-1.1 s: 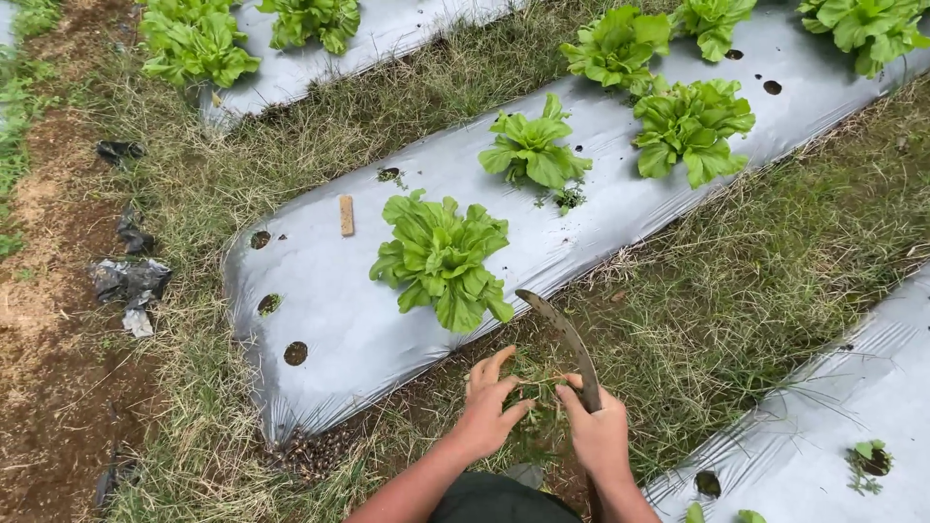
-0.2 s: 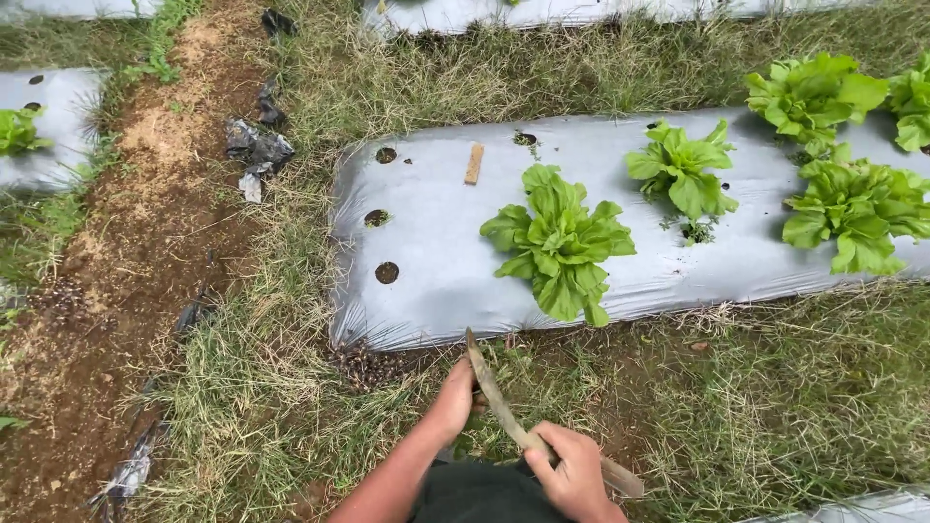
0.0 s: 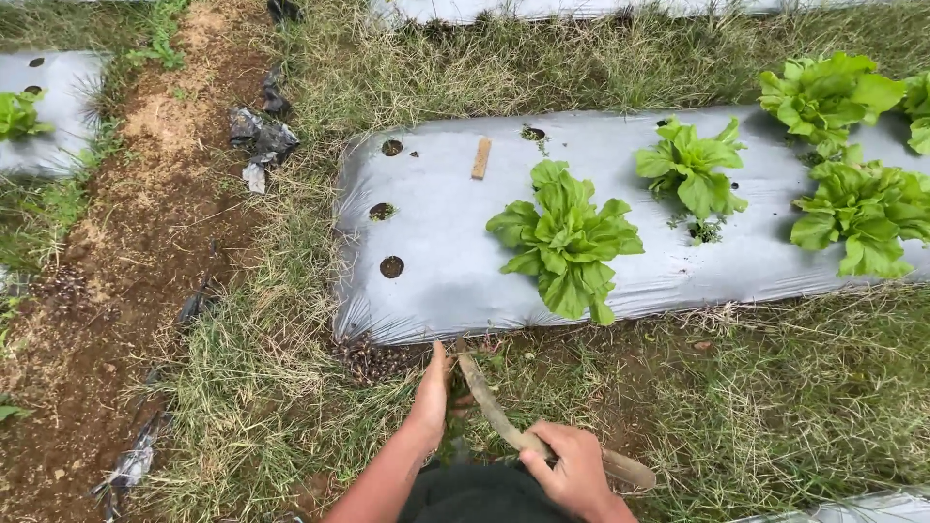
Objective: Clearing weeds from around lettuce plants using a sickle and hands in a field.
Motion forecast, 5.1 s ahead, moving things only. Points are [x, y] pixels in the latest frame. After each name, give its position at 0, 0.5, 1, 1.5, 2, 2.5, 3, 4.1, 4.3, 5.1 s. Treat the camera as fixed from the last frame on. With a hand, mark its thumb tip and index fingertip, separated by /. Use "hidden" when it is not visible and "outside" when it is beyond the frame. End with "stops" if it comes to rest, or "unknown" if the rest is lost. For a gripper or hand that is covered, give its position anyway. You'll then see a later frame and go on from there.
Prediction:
curved sickle with wooden handle: [535, 445] [538, 435] [571, 434] [544, 474] [550, 483] [550, 478] [594, 450] [603, 464] [592, 490] [586, 511]
bunch of green weeds: [456, 401] [462, 360] [474, 352] [460, 347] [484, 374] [472, 394] [480, 426] [499, 408] [496, 412] [490, 421]
left hand: [448, 348]/[481, 378] [464, 355]/[469, 342] [457, 352]/[466, 348] [457, 338]/[447, 333] [486, 375]/[482, 358] [491, 381]/[491, 359] [507, 392]/[502, 369] [510, 379]/[520, 360] [504, 398]/[517, 341] [514, 378]/[509, 361]
right hand: [523, 449]/[532, 454] [529, 432]/[541, 453] [553, 404]/[555, 443] [543, 486]/[562, 485] [531, 496]/[554, 491] [514, 480]/[545, 485] [561, 429]/[578, 456] [608, 468]/[603, 483] [609, 482]/[608, 499] [593, 503]/[606, 519]

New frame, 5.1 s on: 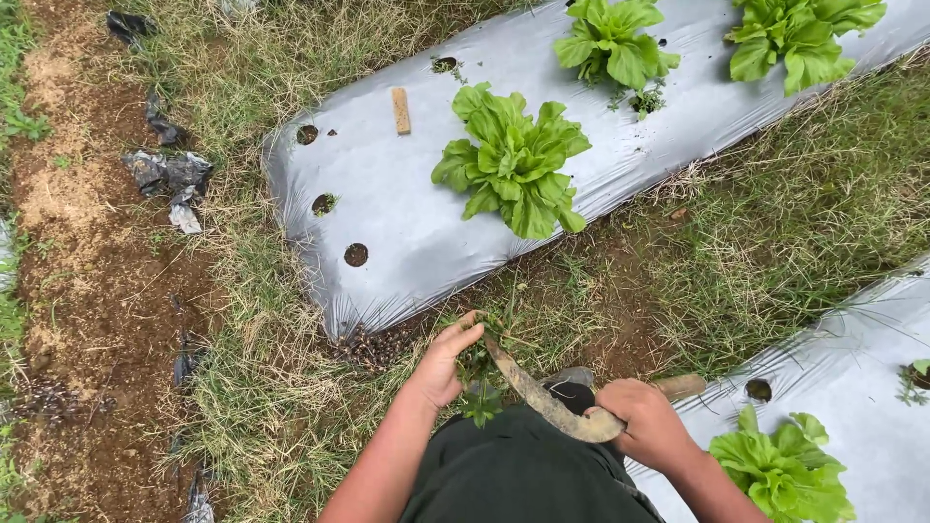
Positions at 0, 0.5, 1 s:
curved sickle with wooden handle: [596, 424] [657, 376] [642, 267]
bunch of green weeds: [480, 378] [505, 319] hidden
left hand: [485, 330]/[480, 313] [515, 304]/[506, 292] [529, 275]/[533, 276]
right hand: [600, 414]/[616, 423] [647, 372]/[662, 385] [624, 259]/[622, 279]

